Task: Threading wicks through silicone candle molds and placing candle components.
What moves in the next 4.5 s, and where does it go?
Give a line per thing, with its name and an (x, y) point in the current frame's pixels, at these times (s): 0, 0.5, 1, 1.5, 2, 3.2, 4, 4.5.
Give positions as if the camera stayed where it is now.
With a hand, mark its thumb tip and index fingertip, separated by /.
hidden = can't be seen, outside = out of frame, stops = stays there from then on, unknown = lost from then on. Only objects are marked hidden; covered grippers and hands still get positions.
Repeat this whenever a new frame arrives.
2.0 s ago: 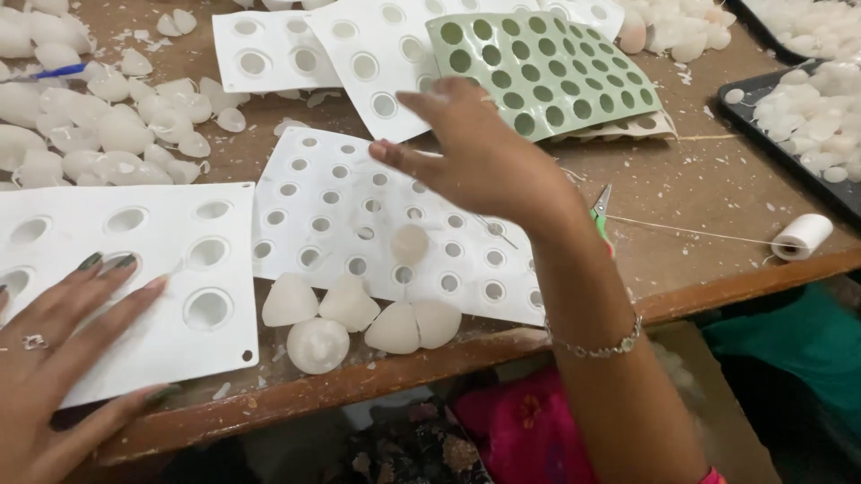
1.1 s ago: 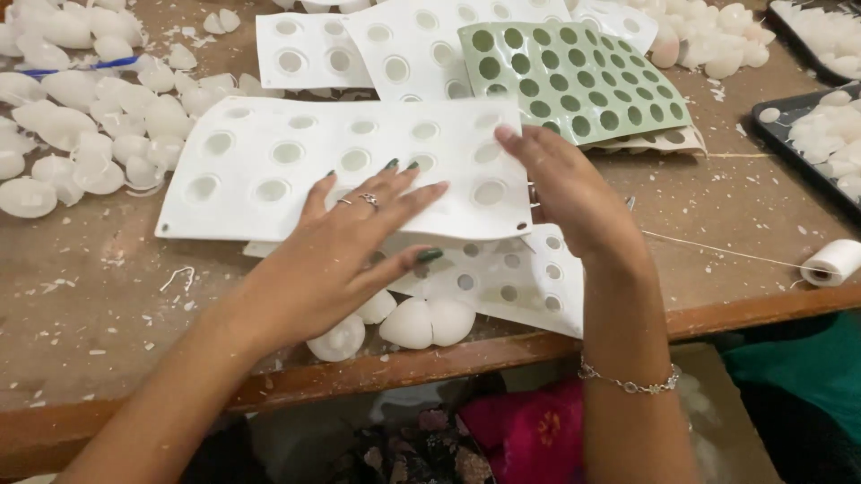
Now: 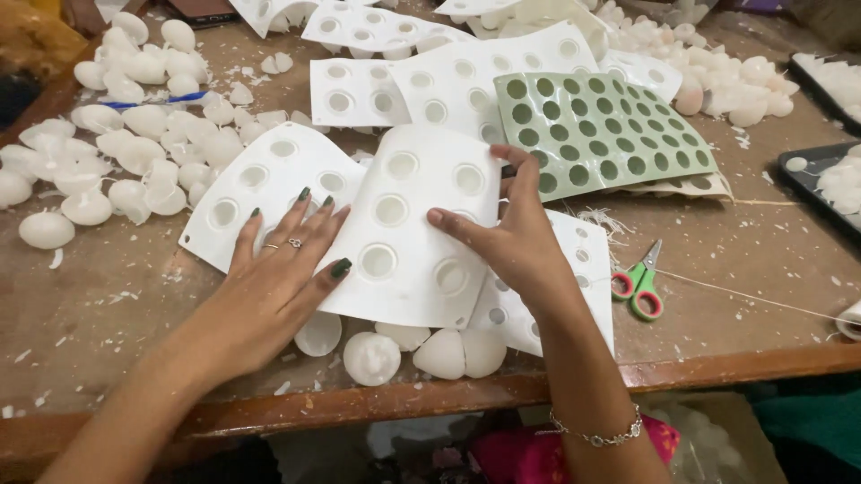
white silicone mold with large cavities: (352, 222) (347, 227) (343, 222) (345, 228) (342, 231) (340, 233) (339, 234) (346, 238)
left hand: (334, 273)/(336, 208) (222, 234)/(188, 163) (218, 194)/(168, 160) (278, 215)/(289, 159) (272, 216)/(270, 161) (222, 346)/(212, 248) (180, 200)/(219, 227) (201, 228)/(157, 185)
right hand: (436, 210)/(490, 148) (442, 214)/(459, 161) (449, 222)/(467, 155) (454, 224)/(479, 154) (455, 226)/(472, 165) (471, 225)/(479, 164) (470, 226)/(478, 172) (462, 224)/(475, 150)

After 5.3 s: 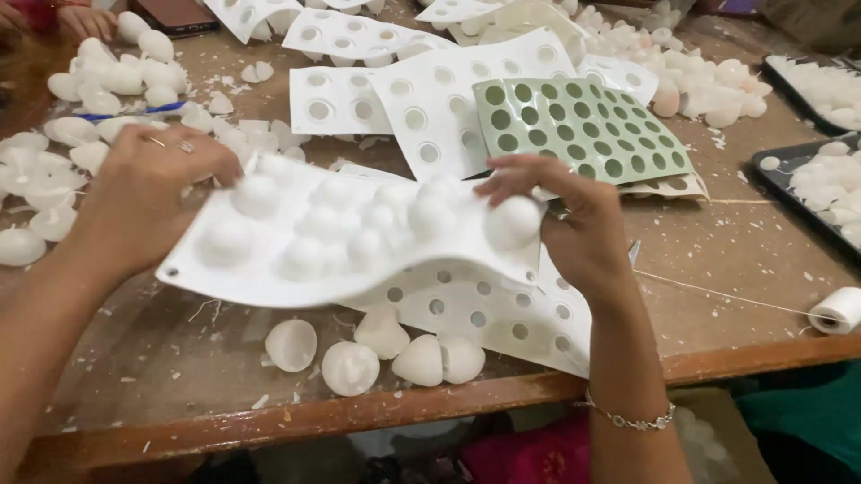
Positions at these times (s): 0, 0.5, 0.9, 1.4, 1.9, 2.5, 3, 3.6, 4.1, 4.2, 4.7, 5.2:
white silicone mold with large cavities: (357, 231) (416, 81) (463, 49) (459, 62) (467, 83) stops
white silicone mold with small cavities: (464, 296) (464, 296) (464, 296) (464, 296) (464, 296) (427, 256) (434, 258) (422, 262) stops
small round white wax candle: hidden (488, 251) (488, 251) (488, 251) (488, 251) (488, 251) (504, 254) (453, 193) (403, 181) (416, 191) (430, 196) (435, 200)
metal needle: hidden (524, 279) (524, 279) (524, 279) hidden hidden hidden hidden hidden hidden (446, 221) (450, 223)
left hand: (234, 200)/(230, 182) (255, 100)/(263, 90) (371, 83)/(343, 60) (376, 125)/(351, 63) (342, 165)/(326, 130) (326, 177)/(349, 154) (359, 193)/(335, 171) (407, 145)/(421, 159) (411, 201)/(427, 167) (416, 212)/(433, 173) (439, 222)/(449, 181) (438, 222)/(455, 184)
right hand: (511, 210)/(493, 208) (604, 102)/(613, 77) (569, 71)/(597, 55) (546, 70)/(560, 52) (399, 167)/(391, 108) (386, 216)/(372, 205) (501, 279)/(484, 245) (451, 217)/(461, 167) (483, 239)/(494, 233) (498, 222)/(506, 217) (453, 232)/(450, 227) (456, 236)/(452, 230)

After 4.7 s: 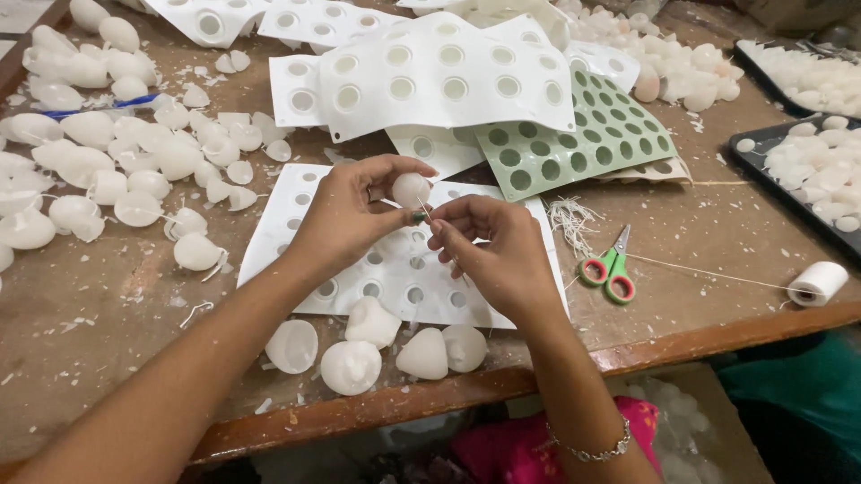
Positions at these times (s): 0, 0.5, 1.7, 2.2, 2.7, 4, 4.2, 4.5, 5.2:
small round white wax candle: (410, 191) (416, 195) (417, 215) (418, 186) (440, 195) (440, 216) (445, 214) (445, 213) (415, 196)
metal needle: (428, 215) (431, 217) (441, 220) (441, 160) (436, 155) hidden hidden (477, 226) (522, 218)
left hand: (421, 217)/(430, 175) (420, 218)/(435, 179) (428, 244)/(426, 197) (435, 202)/(428, 174) (440, 194)/(447, 187) (445, 238)/(445, 189) (442, 232)/(442, 194) (444, 235)/(444, 193) (432, 212)/(411, 169)
right hand: (435, 227)/(433, 222) (439, 230)/(434, 225) (459, 227)/(451, 214) (491, 184)/(474, 178) (431, 233)/(418, 235) (446, 228)/(444, 191) (465, 213)/(452, 198) (477, 204)/(463, 196) (493, 188)/(485, 186)

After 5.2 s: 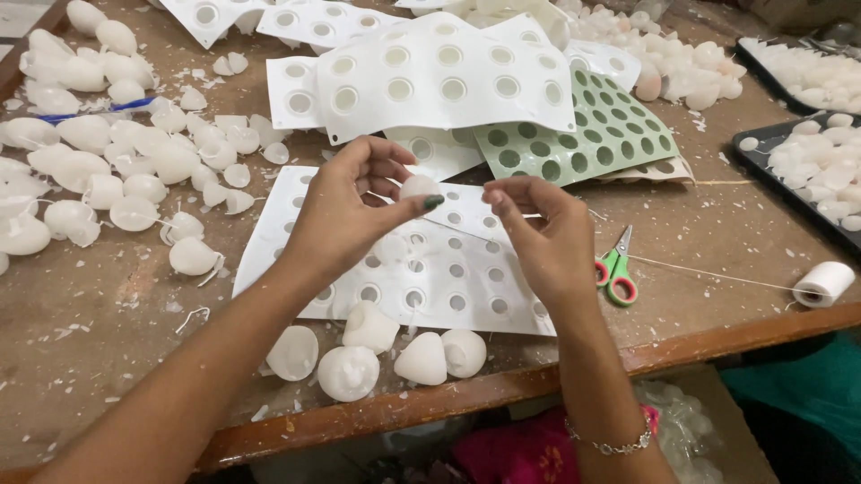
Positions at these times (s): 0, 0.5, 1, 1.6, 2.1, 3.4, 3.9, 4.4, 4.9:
small round white wax candle: (418, 192) (334, 184) (350, 175) (447, 219) (465, 314) hidden hidden hidden hidden
metal needle: (527, 215) (490, 219) (460, 222) (462, 235) (463, 250) hidden hidden hidden hidden
blue-handled scissors: (94, 110) (94, 110) (94, 110) (94, 110) (94, 110) (94, 110) (94, 110) (40, 64) (276, 144)
handful of white wax candle pieces: (377, 354) (377, 354) (377, 354) (377, 354) (377, 354) (161, 155) hidden hidden hidden
left hand: (436, 209)/(414, 165) (332, 141)/(356, 145) (365, 183)/(381, 164) (458, 235)/(450, 177) (420, 300)/(405, 255) (150, 113)/(106, 83) outside (31, 96)/(29, 85) (276, 166)/(280, 179)
right hand: (498, 184)/(489, 182) (484, 236)/(491, 236) (509, 237)/(497, 224) (449, 250)/(443, 197) (440, 357)/(437, 322) (161, 176)/(185, 151) (146, 59)/(162, 57) (115, 81)/(118, 70) (308, 167)/(297, 144)

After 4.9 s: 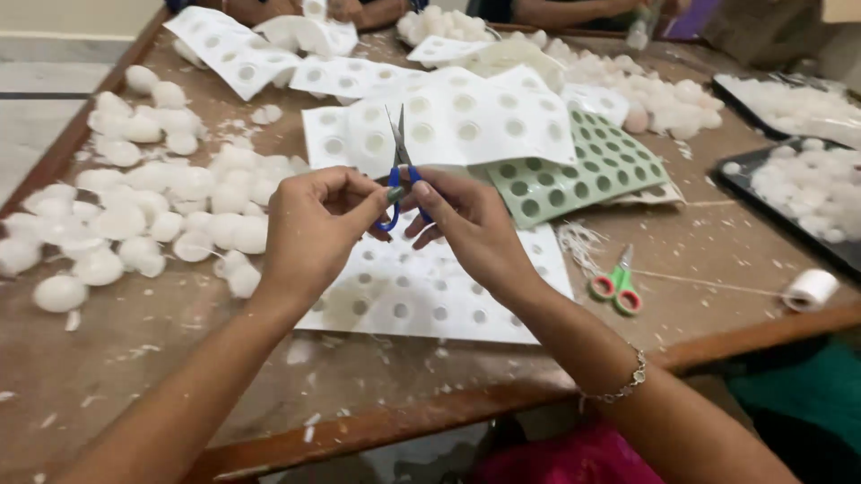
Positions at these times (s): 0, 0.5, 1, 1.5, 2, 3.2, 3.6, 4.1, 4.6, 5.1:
metal needle: hidden (485, 254) (494, 272) (484, 294) (515, 274) (518, 274) (510, 275) (513, 275) (513, 274) hidden
blue-handled scissors: (401, 175) (692, 225) (753, 282) stops
left hand: (387, 192)/(386, 203) (448, 254)/(447, 243) (452, 282)/(460, 265) (430, 311)/(462, 257) (471, 341)/(476, 280) (508, 330)/(507, 263) (474, 347)/(467, 292) (494, 336)/(493, 267) (428, 329)/(443, 268) (331, 310)/(338, 241)
right hand: (414, 193)/(400, 175) (700, 231)/(691, 224) (525, 283)/(523, 260) (509, 296)/(506, 290) (534, 281)/(532, 276) (533, 281)/(535, 276) (534, 282)/(536, 277) (530, 282)/(533, 278) (532, 280)/(534, 275) (440, 331)/(431, 300)

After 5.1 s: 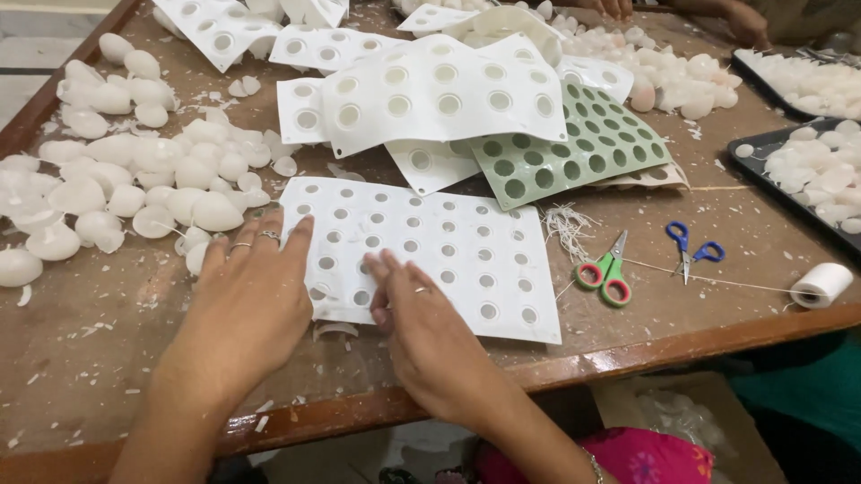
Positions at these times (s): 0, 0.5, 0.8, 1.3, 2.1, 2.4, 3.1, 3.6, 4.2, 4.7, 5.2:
white silicone mold with small cavities: (414, 255) (428, 261) (417, 256) (395, 257) (373, 293) stops
metal needle: hidden hidden hidden hidden hidden hidden hidden hidden (232, 255) (366, 319) (424, 296)
left hand: (284, 295)/(291, 226) (270, 297)/(294, 272) (244, 279)/(248, 247) (249, 260)/(261, 227) (253, 246)/(266, 212) (247, 246)/(263, 223) (212, 214)/(205, 209) (264, 207)/(310, 208) (146, 219)/(202, 188) (304, 286)/(253, 217) (336, 271)/(311, 214)
right hand: (390, 310)/(382, 280) (383, 258)/(364, 236) (357, 244)/(360, 256) (352, 247)/(354, 260) (315, 309)/(332, 309) (318, 306)/(324, 314) (283, 368)/(294, 380) (307, 210)/(286, 221) (246, 277)/(232, 294) (354, 333)/(364, 324) (421, 308)/(429, 299)

